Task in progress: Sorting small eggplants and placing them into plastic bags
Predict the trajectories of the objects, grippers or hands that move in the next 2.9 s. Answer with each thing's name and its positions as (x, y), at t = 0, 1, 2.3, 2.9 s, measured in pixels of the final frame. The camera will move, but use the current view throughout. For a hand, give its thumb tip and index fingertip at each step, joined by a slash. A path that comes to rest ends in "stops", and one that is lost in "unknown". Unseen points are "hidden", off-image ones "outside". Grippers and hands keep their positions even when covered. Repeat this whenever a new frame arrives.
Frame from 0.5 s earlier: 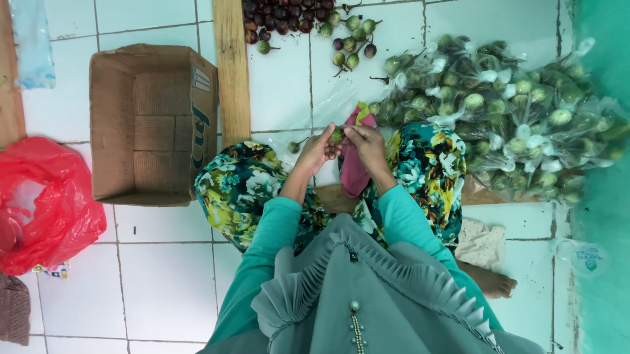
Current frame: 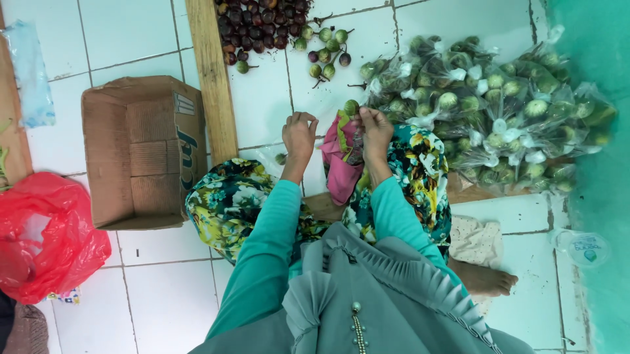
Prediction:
small clear plastic bag with green eggplant: (353, 114) (323, 138) (314, 149) (306, 164)
left hand: (316, 122)/(312, 121) (296, 157)/(292, 155) (326, 174)/(325, 171) (292, 165)/(292, 166)
right hand: (363, 109)/(361, 111) (339, 130)/(337, 128) (324, 139)/(322, 139) (313, 162)/(316, 162)

